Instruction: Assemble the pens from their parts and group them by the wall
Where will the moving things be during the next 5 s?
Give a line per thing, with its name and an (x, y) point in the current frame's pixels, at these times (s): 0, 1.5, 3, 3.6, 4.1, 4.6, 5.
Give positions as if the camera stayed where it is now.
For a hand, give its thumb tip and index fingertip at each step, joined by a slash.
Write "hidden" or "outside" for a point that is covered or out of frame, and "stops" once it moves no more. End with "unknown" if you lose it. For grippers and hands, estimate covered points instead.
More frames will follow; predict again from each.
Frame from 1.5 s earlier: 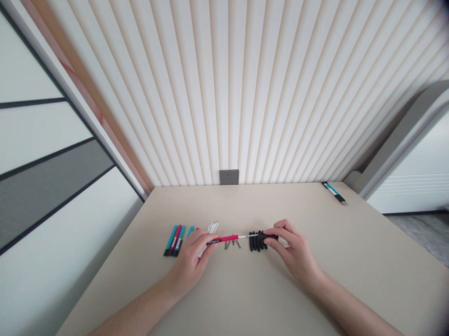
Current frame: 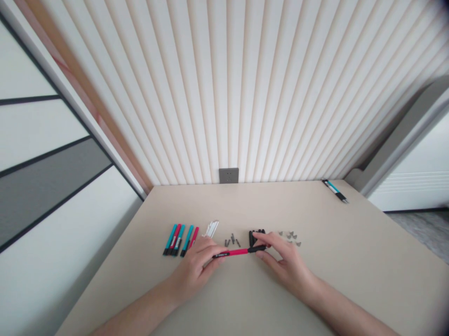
silver cone pen tip: hidden hidden (271, 233) (262, 246) (262, 247) (261, 245) (262, 252)
right hand: (262, 253)/(252, 240) (260, 256)/(258, 253) (274, 234)/(271, 236) (264, 247)/(260, 246) (263, 249)/(258, 250) (264, 248)/(259, 244) (266, 246)/(268, 263)

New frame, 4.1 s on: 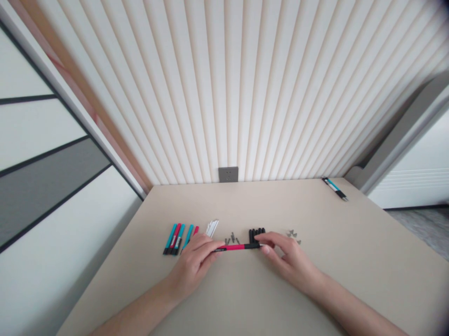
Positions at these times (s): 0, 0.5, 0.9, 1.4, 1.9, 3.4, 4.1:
red pen barrel with refill: (234, 247) (233, 245) (235, 250) (233, 251) (236, 242) (245, 258) (262, 225)
black pen grip: (252, 246) (251, 243) (253, 250) (251, 258) (245, 264) (247, 278) (270, 236)
silver cone pen tip: (262, 245) (261, 243) (262, 250) (261, 262) hidden (250, 293) hidden
left hand: (217, 252)/(224, 247) (217, 252)/(224, 246) (219, 253)/(226, 248) (216, 249)/(219, 238) (231, 238)/(222, 211) (246, 248)/(242, 225) (244, 242)/(244, 225)
right hand: (263, 247)/(258, 248) (264, 246)/(258, 242) (265, 244)/(268, 261) (258, 254)/(268, 281) (249, 271)/(256, 293) (254, 263)/(262, 282) (269, 236)/(264, 235)

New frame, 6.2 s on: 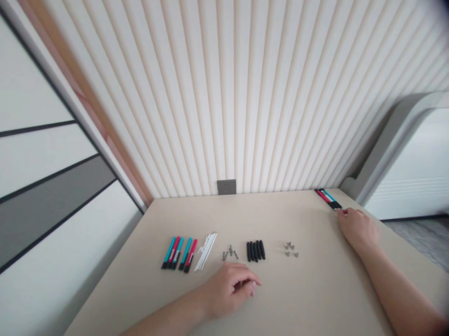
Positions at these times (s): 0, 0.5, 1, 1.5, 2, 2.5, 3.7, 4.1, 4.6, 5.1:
bunch of white ink refills: (206, 252) (206, 252) (205, 251) (210, 251) (213, 252) (213, 252) (215, 252) (216, 247) stops
left hand: (252, 286)/(261, 291) (198, 252)/(205, 247) (201, 279)/(207, 264) (207, 275)/(212, 268) (217, 279)/(216, 275) (216, 274)/(221, 261) (217, 274)/(223, 265) (218, 282)/(224, 271) (222, 261)/(228, 250) (221, 262)/(227, 256)
right hand: (338, 210)/(341, 216) (302, 218)/(302, 217) (257, 266)/(249, 260) (259, 265)/(250, 258) (289, 227)/(287, 225) (289, 250)/(290, 250) (263, 261)/(255, 246) (251, 264)/(243, 253) (250, 266)/(242, 255) (252, 269)/(244, 256)

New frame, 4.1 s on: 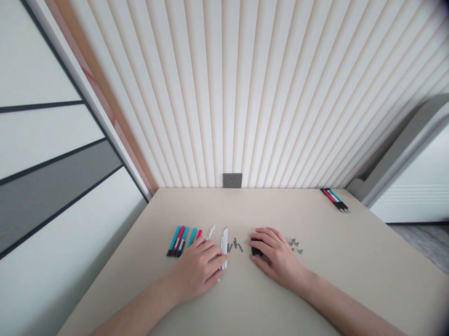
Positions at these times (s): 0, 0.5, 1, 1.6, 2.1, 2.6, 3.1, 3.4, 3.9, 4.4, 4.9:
black pen grip: (253, 249) (253, 249) (253, 249) (264, 252) (259, 257) (256, 266) (257, 268) (258, 270) (267, 252) (267, 254) (267, 257)
small metal spring: hidden hidden hidden (238, 250) (241, 260) (245, 267) hidden hidden hidden hidden hidden
left hand: (224, 271)/(229, 262) (228, 252)/(234, 242) (226, 252)/(232, 247) (234, 256)/(240, 253) (238, 261)/(243, 262) (243, 268)/(245, 270) (249, 279)/(245, 273) (232, 261)/(234, 259) (217, 253)/(221, 245) (209, 250)/(216, 249) (209, 246)/(215, 245)
right hand: (256, 256)/(248, 245) (255, 258)/(248, 247) (257, 261)/(249, 248) (259, 258)/(255, 246) (256, 261)/(251, 258) (253, 270)/(249, 270) (250, 284)/(243, 281) (257, 274)/(250, 271) (267, 255)/(262, 252) (265, 260)/(259, 256) (264, 262)/(257, 258)

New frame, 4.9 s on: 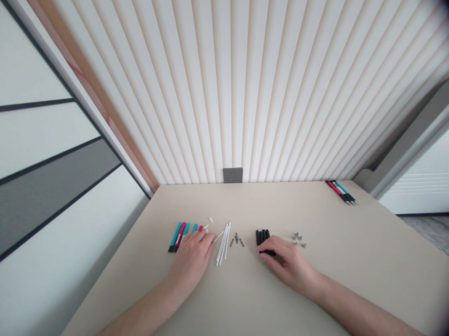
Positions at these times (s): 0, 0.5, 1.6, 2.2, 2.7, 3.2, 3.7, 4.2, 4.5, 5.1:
black pen grip: (267, 252) (266, 250) (260, 260) (261, 260) (261, 260) hidden hidden hidden (247, 266) (239, 257)
white ink refill: (216, 239) (217, 241) (241, 261) (244, 269) (244, 259) (245, 277) (245, 272) (257, 255) (262, 262) (257, 253)
left hand: (210, 242)/(216, 241) (215, 245)/(222, 246) (233, 262)/(235, 265) (240, 271)/(242, 272) (233, 260)/(229, 267) (244, 280)/(238, 285) (242, 274)/(238, 278) (238, 266)/(239, 262) (247, 277)/(246, 271) (235, 261)/(235, 259)
right hand: (265, 257)/(258, 253) (265, 255)/(254, 249) (260, 267)/(251, 257) (254, 276)/(246, 273) (259, 266)/(252, 261) (254, 286)/(243, 279) (253, 280)/(244, 274) (260, 263)/(253, 260) (257, 266)/(255, 266) (264, 255)/(259, 251)

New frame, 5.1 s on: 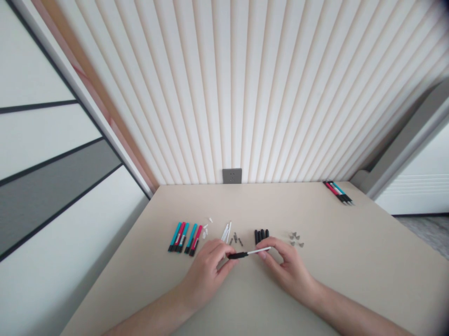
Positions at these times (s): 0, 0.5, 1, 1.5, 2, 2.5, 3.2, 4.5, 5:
black pen grip: (238, 256) (238, 260) (241, 265) (245, 264) (242, 257) (237, 258) (234, 245) (237, 259) (249, 256)
white ink refill: (255, 252) (253, 259) (256, 266) (259, 265) (256, 258) (247, 265) hidden hidden hidden
left hand: (234, 260)/(234, 258) (236, 263)/(234, 264) (238, 269)/(237, 267) (236, 267)/(238, 265) (236, 260)/(234, 258) (244, 265)/(247, 261) (231, 254)/(239, 246) (232, 263)/(237, 261) (245, 257)/(247, 256)
right hand: (262, 253)/(258, 250) (258, 260)/(256, 262) (253, 273)/(248, 269) (254, 271)/(249, 269) (260, 265)/(245, 251) (251, 270)/(245, 236) (274, 239)/(267, 237) (295, 231)/(293, 236) (297, 239)/(293, 243)

